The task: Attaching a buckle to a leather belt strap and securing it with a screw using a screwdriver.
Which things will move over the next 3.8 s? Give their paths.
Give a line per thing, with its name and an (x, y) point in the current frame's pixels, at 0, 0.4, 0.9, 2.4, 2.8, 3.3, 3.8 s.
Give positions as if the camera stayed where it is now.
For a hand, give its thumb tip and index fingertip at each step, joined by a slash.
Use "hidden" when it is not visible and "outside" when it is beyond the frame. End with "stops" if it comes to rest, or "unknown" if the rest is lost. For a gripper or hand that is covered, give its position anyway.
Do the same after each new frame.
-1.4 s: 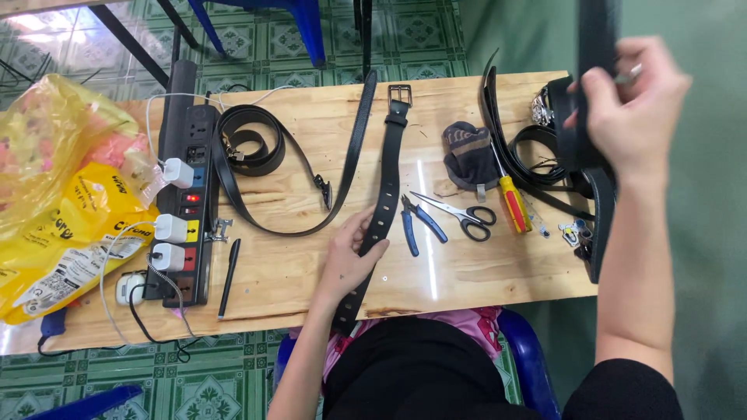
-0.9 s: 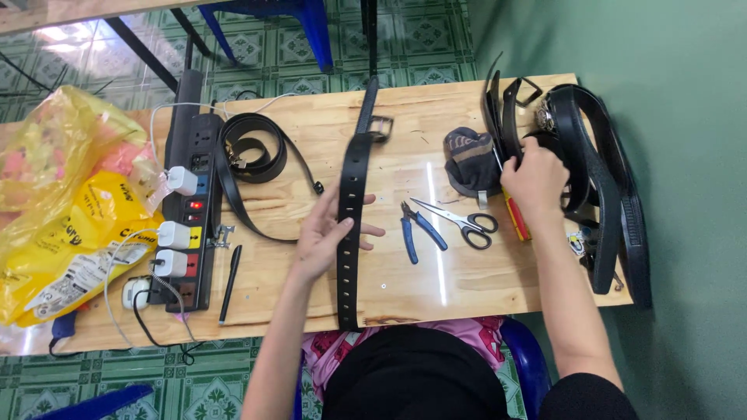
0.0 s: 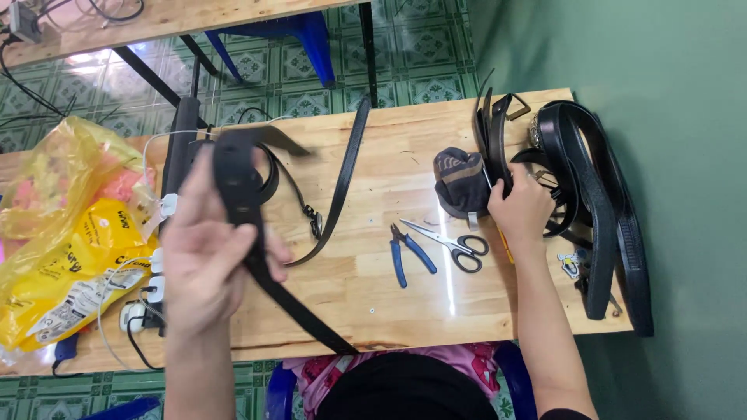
black perforated belt with buckle: (247, 222) (59, 294) hidden (190, 294) (189, 313) (302, 294) (307, 283)
left hand: (254, 237)/(209, 155) (55, 286)/(84, 302) unknown

